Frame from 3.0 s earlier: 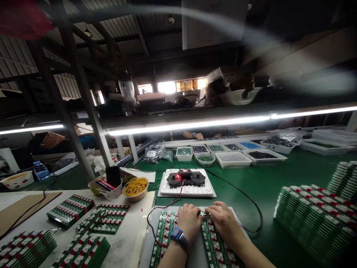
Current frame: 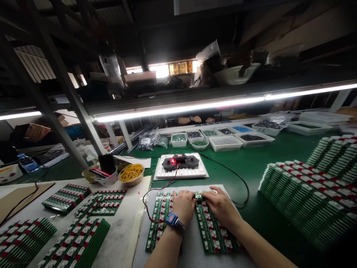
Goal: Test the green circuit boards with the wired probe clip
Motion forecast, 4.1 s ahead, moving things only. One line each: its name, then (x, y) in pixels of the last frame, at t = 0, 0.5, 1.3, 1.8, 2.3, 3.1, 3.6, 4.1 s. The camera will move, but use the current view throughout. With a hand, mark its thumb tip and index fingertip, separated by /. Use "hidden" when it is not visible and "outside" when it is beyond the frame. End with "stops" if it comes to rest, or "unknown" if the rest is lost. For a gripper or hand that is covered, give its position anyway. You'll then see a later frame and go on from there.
left hand: (194, 197)/(197, 196) (196, 198)/(196, 196) (195, 197)/(197, 196) (198, 203)/(199, 203) stops
right hand: (208, 199)/(201, 195) (208, 197)/(201, 195) (207, 195)/(201, 195) (209, 201)/(204, 205) (208, 202)/(200, 204) (208, 202)/(201, 203) (209, 202)/(203, 205) (210, 200)/(203, 202)

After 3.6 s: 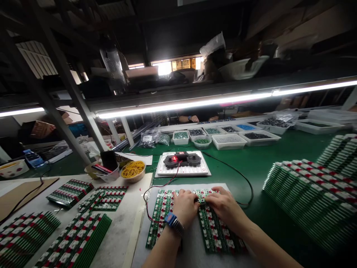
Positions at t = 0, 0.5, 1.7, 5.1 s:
wired probe clip: (201, 199) (202, 198) (204, 204) (202, 207)
left hand: (198, 202)/(199, 201) (199, 201)/(200, 200) (201, 210)/(200, 210) (211, 232)/(213, 241)
right hand: (211, 200)/(205, 204) (211, 198)/(205, 200) (213, 205)/(211, 212) (213, 209)/(206, 206)

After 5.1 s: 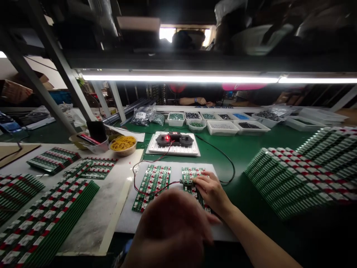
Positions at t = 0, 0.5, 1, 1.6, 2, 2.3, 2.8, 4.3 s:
wired probe clip: (188, 181) (190, 182) (191, 181) (192, 187) stops
left hand: (197, 195)/(197, 203) (186, 183)/(188, 182) (185, 183)/(188, 181) (186, 189)/(189, 187) stops
right hand: (198, 183)/(192, 180) (198, 184)/(192, 182) (199, 182)/(193, 181) (199, 187)/(195, 190) (198, 187)/(195, 191) (199, 189)/(194, 192) (198, 189)/(189, 187) (199, 188)/(193, 189)

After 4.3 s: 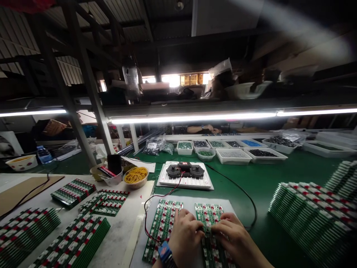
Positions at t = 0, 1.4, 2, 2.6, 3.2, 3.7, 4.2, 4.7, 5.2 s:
wired probe clip: (206, 230) (208, 240) (207, 239) (207, 240) (209, 249) stops
left hand: (204, 234)/(207, 231) (202, 244)/(207, 242) (200, 245)/(207, 238) (202, 242)/(206, 242) (205, 255)/(209, 248) (206, 261)/(209, 251) (206, 258)/(209, 250) (208, 262)/(206, 250) (207, 261)/(207, 248)
right hand: (217, 233)/(210, 234) (222, 247)/(210, 238) (220, 248)/(211, 239) (220, 247)/(210, 237) (220, 254)/(215, 254) (220, 256)/(216, 256) (219, 257)/(210, 248) (220, 255)/(212, 249) (221, 254)/(213, 251)

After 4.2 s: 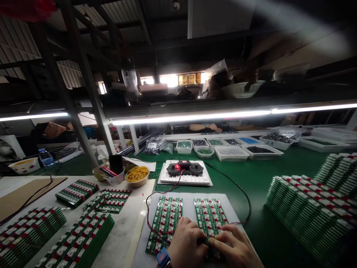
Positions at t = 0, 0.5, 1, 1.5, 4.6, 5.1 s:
wired probe clip: (208, 241) (209, 239) (210, 240) (210, 240) (213, 250) (212, 250)
left hand: (206, 248)/(208, 241) (207, 252)/(206, 241) (207, 251)/(207, 240) (206, 250)/(207, 241) (212, 262)/(207, 245) (207, 257)/(208, 246)

